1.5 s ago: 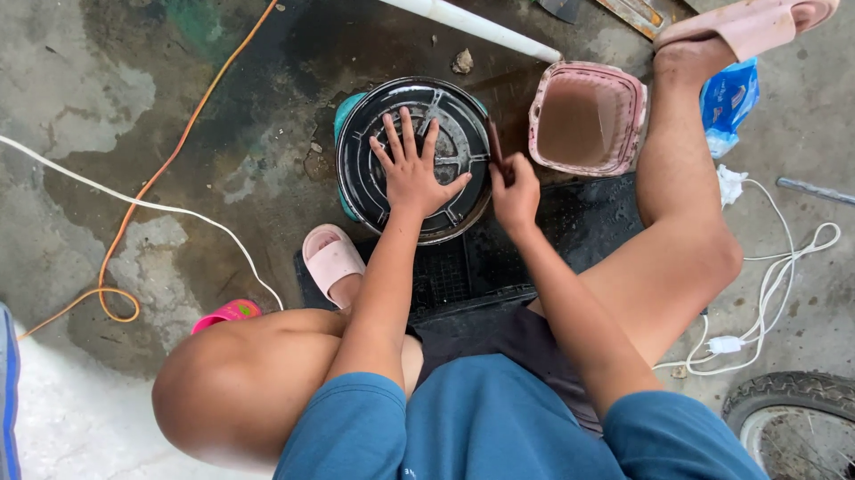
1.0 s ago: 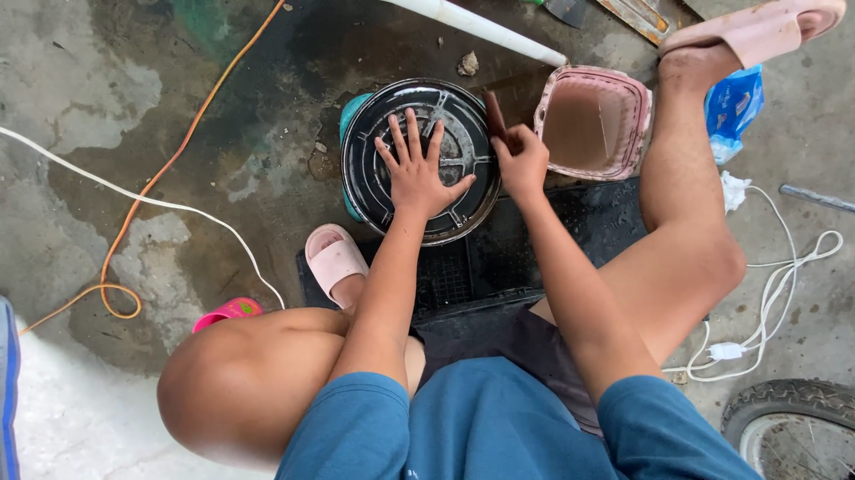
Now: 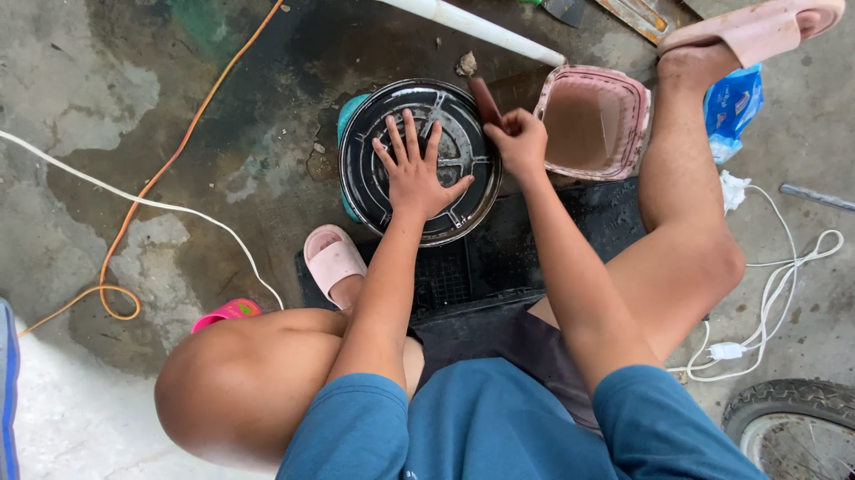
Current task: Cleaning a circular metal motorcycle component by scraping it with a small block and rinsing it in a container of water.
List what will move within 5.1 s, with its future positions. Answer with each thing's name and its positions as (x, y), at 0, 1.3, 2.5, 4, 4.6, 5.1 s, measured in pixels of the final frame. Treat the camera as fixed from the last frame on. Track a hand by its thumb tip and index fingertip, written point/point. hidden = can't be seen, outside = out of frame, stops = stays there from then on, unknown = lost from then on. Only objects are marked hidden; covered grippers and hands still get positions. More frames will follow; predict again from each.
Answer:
small reddish-brown abrasive block: (485, 103) (498, 127) (488, 113) (497, 116) (506, 166) (482, 101)
right hand: (487, 128)/(500, 127) (500, 152)/(505, 151) (494, 138)/(498, 138) (495, 144)/(503, 142) (495, 188)/(501, 191) (486, 129)/(493, 125)

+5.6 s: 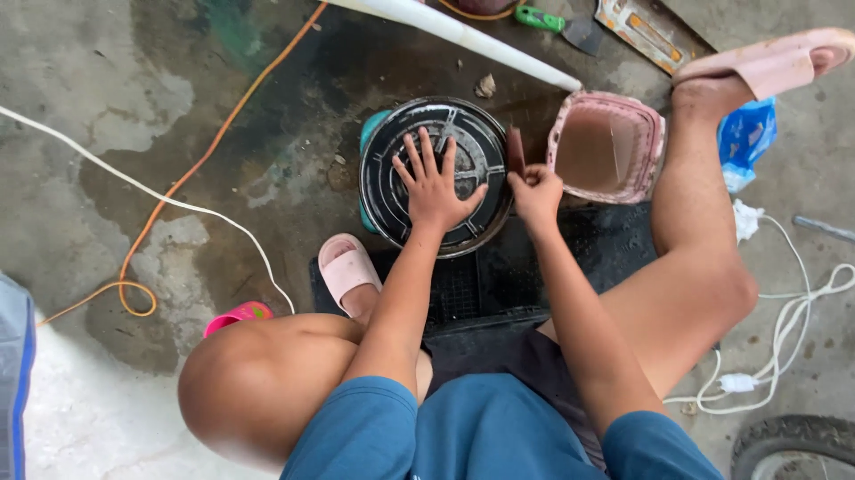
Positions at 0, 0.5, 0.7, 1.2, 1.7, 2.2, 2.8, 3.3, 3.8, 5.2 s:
small reddish-brown abrasive block: (516, 152) (517, 162) (517, 159) (512, 138) (505, 130) (515, 160) (494, 117) (515, 155) (501, 130) (515, 173)
right hand: (512, 177)/(520, 177) (509, 189)/(516, 189) (511, 184)/(516, 184) (510, 162)/(516, 159) (508, 155)/(517, 153) (510, 186)/(516, 185) (501, 142)/(506, 142) (511, 179)/(517, 179) (505, 153)/(509, 148) (506, 194)/(514, 199)

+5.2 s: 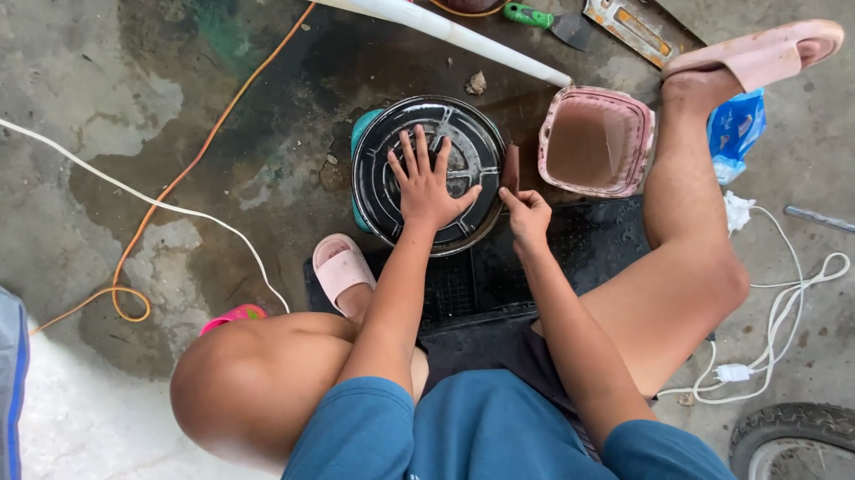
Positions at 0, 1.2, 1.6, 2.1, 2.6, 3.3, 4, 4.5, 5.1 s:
small reddish-brown abrasive block: (510, 169) (510, 165) (488, 115) (511, 170) (490, 116) (508, 149) (509, 163) (467, 110) (506, 192)
right hand: (501, 190)/(510, 196) (502, 188)/(510, 199) (489, 141)/(503, 146) (502, 194)/(510, 209) (491, 135)/(506, 128) (502, 176)/(514, 185) (504, 189)/(515, 204) (482, 131)/(496, 136) (497, 215)/(506, 235)

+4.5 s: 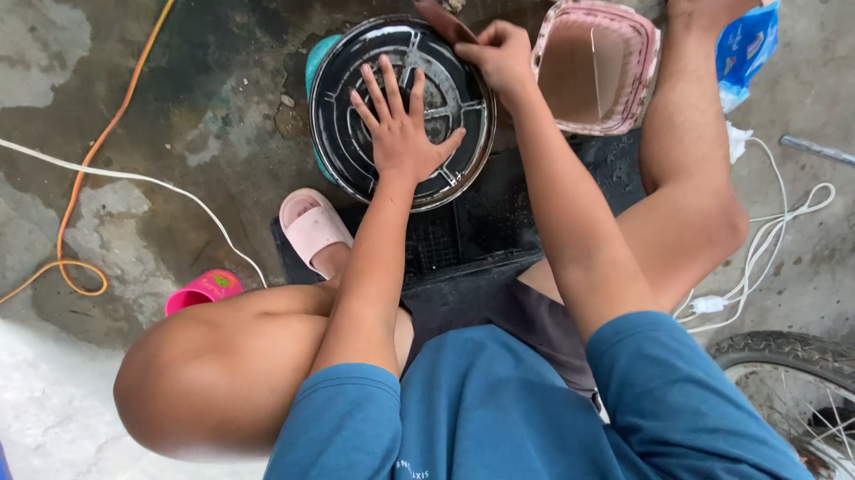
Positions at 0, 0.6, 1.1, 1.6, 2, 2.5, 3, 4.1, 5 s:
small reddish-brown abrasive block: (445, 23) (492, 126) (489, 56) (487, 49) (492, 114) (476, 31) (490, 85) (495, 110) (496, 100)
right hand: (464, 50)/(480, 56) (482, 153)/(492, 175) (489, 87)/(502, 98) (482, 81)/(497, 91) (480, 139)/(491, 145) (476, 67)/(491, 63) (482, 117)/(496, 127) (489, 140)/(497, 154) (490, 131)/(499, 151)

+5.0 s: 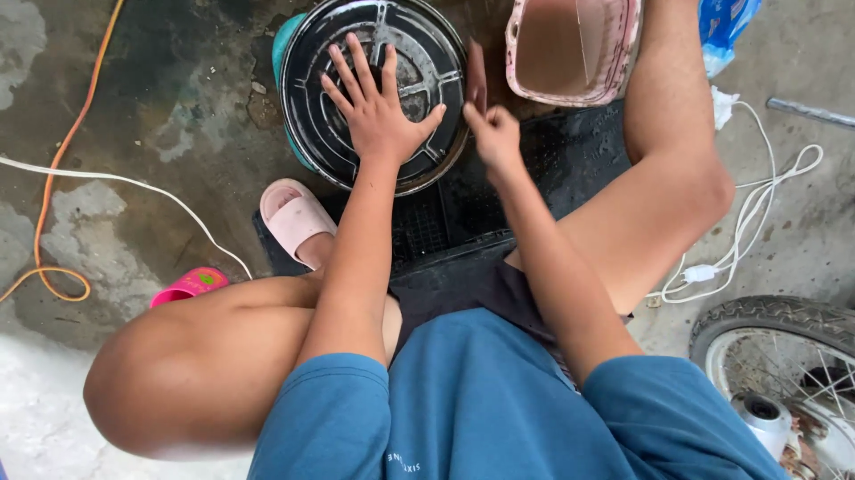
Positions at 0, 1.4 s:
small reddish-brown abrasive block: (476, 77) (462, 149)
right hand: (471, 110)/(482, 131) (447, 174)/(455, 189)

